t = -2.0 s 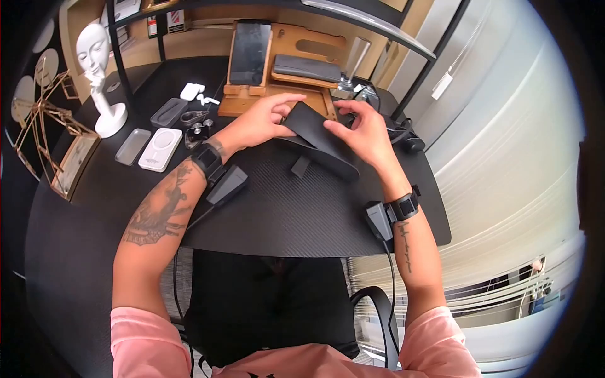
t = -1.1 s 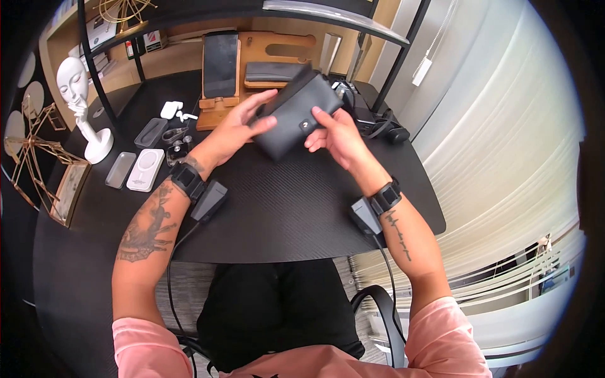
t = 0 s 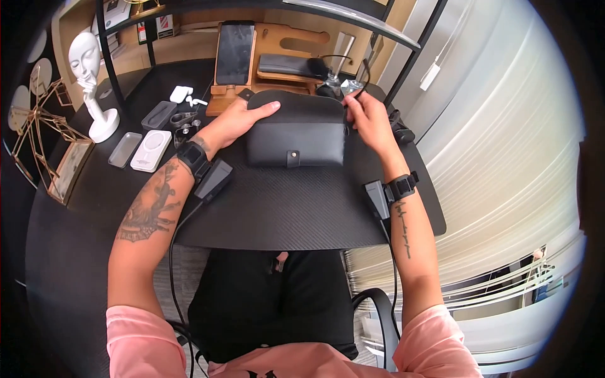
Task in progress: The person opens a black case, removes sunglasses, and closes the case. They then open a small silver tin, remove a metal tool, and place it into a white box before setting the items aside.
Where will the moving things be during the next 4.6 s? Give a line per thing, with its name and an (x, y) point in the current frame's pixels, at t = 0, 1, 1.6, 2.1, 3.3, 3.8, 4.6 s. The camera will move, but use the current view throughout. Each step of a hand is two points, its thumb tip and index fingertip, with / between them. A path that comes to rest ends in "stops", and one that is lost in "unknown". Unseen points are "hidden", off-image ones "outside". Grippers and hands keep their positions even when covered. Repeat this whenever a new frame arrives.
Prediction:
black leather glasses case: (295, 132) (296, 150) (279, 123) (296, 138) (290, 115) (300, 121) (287, 146)
black-framed sunglasses: (345, 76) (305, 112) (330, 84) (287, 107) hidden hidden hidden
left hand: (278, 105)/(275, 108) (286, 119)/(279, 113) (263, 97)/(257, 101) (270, 104)/(277, 109) (251, 71)/(246, 96) (270, 90)/(283, 93) (274, 89)/(286, 108)
right hand: (348, 98)/(346, 106) (332, 101)/(316, 113) (356, 88)/(351, 82) (319, 112)/(314, 103) (314, 120)/(321, 98) (337, 104)/(331, 93) (309, 128)/(305, 112)

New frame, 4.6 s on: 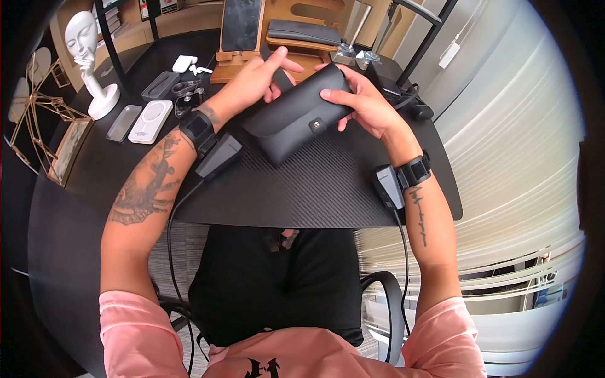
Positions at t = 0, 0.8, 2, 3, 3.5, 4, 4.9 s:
black leather glasses case: (298, 113) (313, 98) (312, 99) (313, 99) (315, 100) (371, 65) (346, 69)
left hand: (285, 52)/(298, 73) (310, 90)/(312, 70) (314, 90)/(318, 69) (315, 104)/(317, 70) (316, 111)/(315, 72) (292, 61)/(288, 40) (301, 78)/(299, 69)
right hand: (323, 92)/(319, 77) (331, 80)/(333, 72) (330, 81)/(332, 71) (329, 82)/(333, 70) (332, 76)/(332, 74) (400, 62)/(404, 63) (350, 87)/(353, 84)

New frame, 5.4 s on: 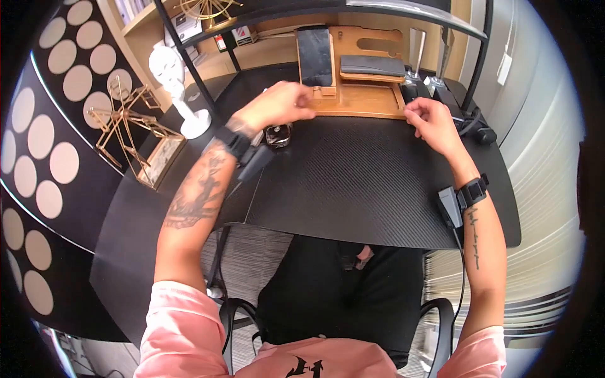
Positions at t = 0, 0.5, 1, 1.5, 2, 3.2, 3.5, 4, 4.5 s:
small silver and black case: (277, 135) (289, 137) (384, 128) (378, 129) (381, 132) (381, 137) (382, 135) (381, 134) (379, 139)
small dark metallic piece: (273, 120) (273, 120) (273, 120) (289, 122) (377, 107) (379, 125) hidden hidden hidden
left hand: (311, 114)/(307, 100) (290, 152)/(293, 126) (380, 145)/(381, 115) (286, 131)/(291, 119) (370, 113)/(374, 103) (373, 129)/(382, 118) (372, 127)/(379, 116) (371, 124)/(376, 115) (373, 129)/(376, 114)
right hand: (408, 111)/(410, 114) (400, 122)/(401, 120) (383, 134)/(377, 131) (381, 138)/(379, 134) (380, 135)/(377, 134) (380, 139)/(377, 139) (380, 139)/(376, 139) (381, 135)/(376, 132) (379, 133)/(377, 131)

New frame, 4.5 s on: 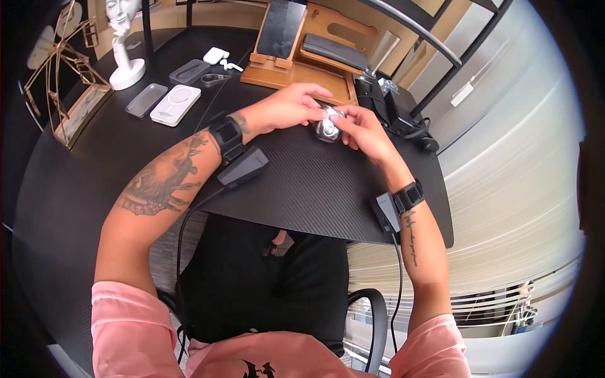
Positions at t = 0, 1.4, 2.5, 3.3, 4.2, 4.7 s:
small silver and black case: (328, 126) (309, 76) (304, 69) stops
white earbud charging case: (215, 56) (215, 56) hidden hidden hidden (220, 39)
white earbud: (233, 67) (233, 67) (233, 67) (239, 44) (334, 113) (333, 115)
white earbud: (224, 63) (224, 63) hidden hidden (317, 113) (319, 117)
left hand: (326, 113)/(331, 99) (318, 114)/(315, 117) (235, 53)/(231, 51) (232, 48)/(233, 43) (231, 36)/(223, 27) (221, 47)/(211, 40)
right hand: (331, 119)/(328, 117) (311, 83)/(320, 70) (347, 92)/(342, 99) (341, 96)/(337, 106) (338, 93)/(325, 107) (337, 95)/(325, 109)

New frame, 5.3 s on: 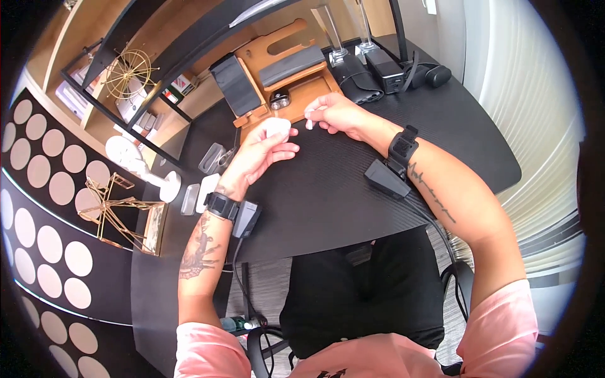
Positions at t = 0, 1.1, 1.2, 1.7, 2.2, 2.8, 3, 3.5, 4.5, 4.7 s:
white earbud: (309, 123) (287, 128) (288, 127) (288, 127) hidden hidden hidden hidden hidden hidden
white earbud: hidden (309, 122) (310, 120) (310, 118) (309, 120) (307, 116) hidden hidden (304, 103) (305, 105)
left hand: (283, 129)/(288, 125) (269, 120)/(288, 124) (270, 120)/(289, 124) (269, 119)/(288, 123) (270, 119)/(290, 125) (272, 121)/(293, 124) (277, 121)/(298, 124) (276, 122)/(298, 125) (264, 120)/(287, 121) (264, 120)/(288, 121)
right hand: (307, 115)/(305, 115) (286, 141)/(288, 126) (287, 140)/(288, 124) (293, 131)/(290, 121) (293, 133)/(291, 124) (285, 134)/(296, 126) (285, 139)/(300, 130) (285, 143)/(296, 139) (299, 111)/(291, 105) (295, 115)/(293, 107)

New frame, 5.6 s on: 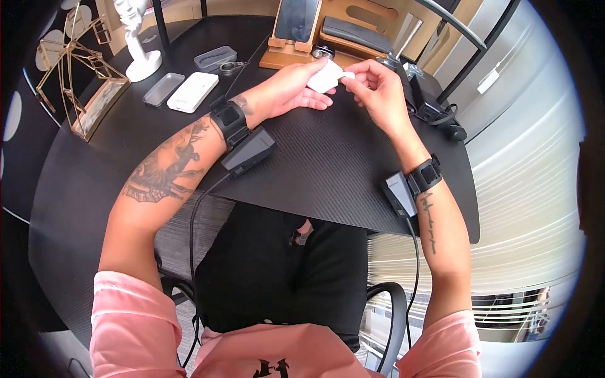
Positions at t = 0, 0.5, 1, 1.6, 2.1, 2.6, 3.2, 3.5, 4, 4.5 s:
white earbud charging case: (325, 77) (326, 79) (327, 79) (331, 81) (333, 88) (349, 82) (328, 61) stops
left hand: (322, 60)/(334, 79) (323, 59)/(335, 79) (326, 59)/(336, 82) (326, 81)/(337, 88) (336, 81)/(336, 95) (307, 40)/(312, 45) (286, 29)/(294, 32) (288, 31)/(295, 35) (287, 32)/(294, 39) (283, 41)/(287, 45)
right hand: (345, 83)/(347, 76) (337, 87)/(338, 71) (335, 96)/(338, 69) (345, 88)/(346, 73) (333, 98)/(335, 74) (347, 95)/(359, 84) (327, 70)/(340, 58) (329, 69)/(334, 58) (352, 75)/(349, 76) (366, 85)/(358, 88)

